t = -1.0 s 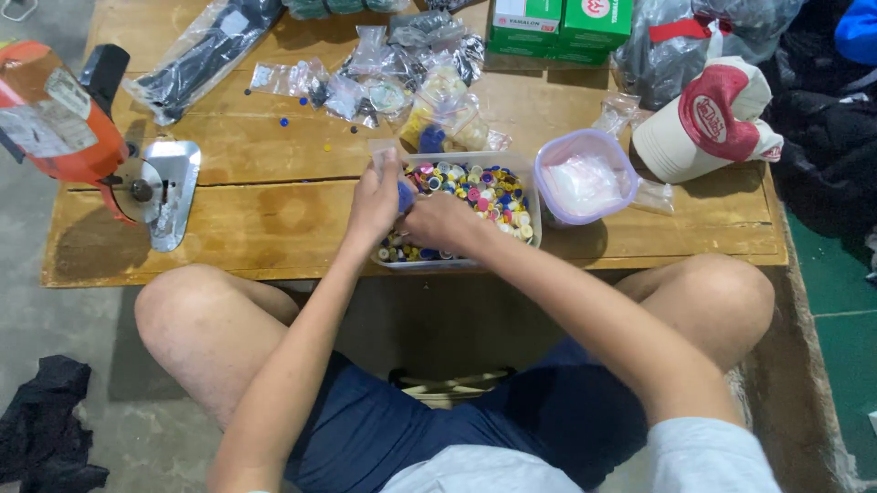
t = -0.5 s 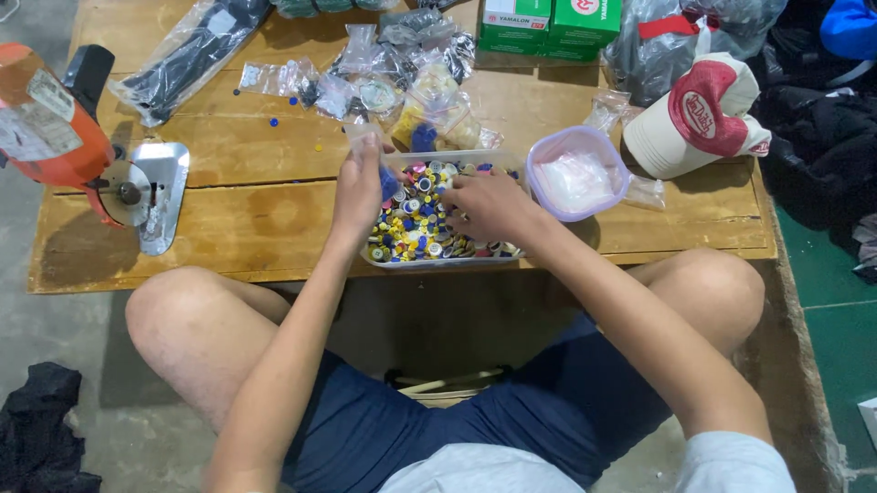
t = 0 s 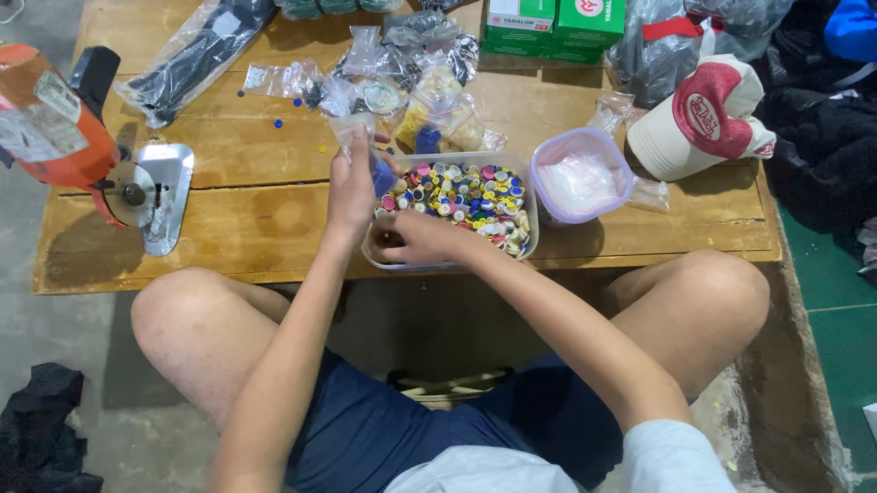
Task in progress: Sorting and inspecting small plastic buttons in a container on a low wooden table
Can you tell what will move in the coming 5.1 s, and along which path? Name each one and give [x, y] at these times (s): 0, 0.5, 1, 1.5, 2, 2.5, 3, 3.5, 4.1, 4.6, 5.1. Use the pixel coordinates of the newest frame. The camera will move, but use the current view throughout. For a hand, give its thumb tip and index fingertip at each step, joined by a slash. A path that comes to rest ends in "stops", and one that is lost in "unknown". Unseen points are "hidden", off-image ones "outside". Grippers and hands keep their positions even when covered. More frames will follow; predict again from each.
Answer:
small clear plastic bag of blue buttons: [370, 156] [411, 193] [424, 189] [432, 203] [432, 202] [434, 200] [435, 202] [437, 200] [435, 205] [450, 221] [440, 218]
left hand: [355, 127]/[388, 143] [418, 163]/[431, 185] [436, 194]/[426, 206] [454, 203]/[440, 198] [455, 206]/[443, 197] [454, 205]/[445, 194] [454, 204]/[452, 191] [459, 204]/[458, 190] [450, 208]/[448, 200] [452, 230]/[474, 204] [444, 227]/[455, 209]
right hand: [373, 260]/[374, 246] [453, 242]/[453, 240] [480, 206]/[477, 199] [485, 217]/[475, 201] [482, 203]/[483, 203] [479, 195]/[473, 189] [468, 175]/[459, 167] [448, 190]/[441, 187] [484, 205]/[482, 203] [489, 208]/[476, 198] [482, 208]/[481, 196]

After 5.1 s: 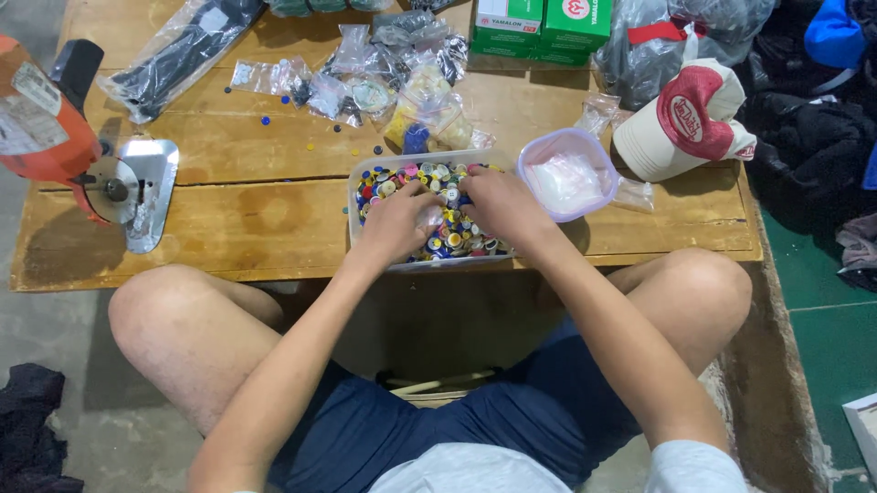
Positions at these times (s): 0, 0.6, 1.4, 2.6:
small clear plastic bag of blue buttons: [428, 216] [421, 200] [400, 195] [416, 187]
left hand: [431, 225]/[442, 207] [443, 197]/[447, 184] [433, 182]/[436, 182] [441, 184]/[431, 190]
right hand: [470, 207]/[468, 195] [455, 188]/[445, 179] [439, 191]/[430, 172] [445, 169]/[436, 160]

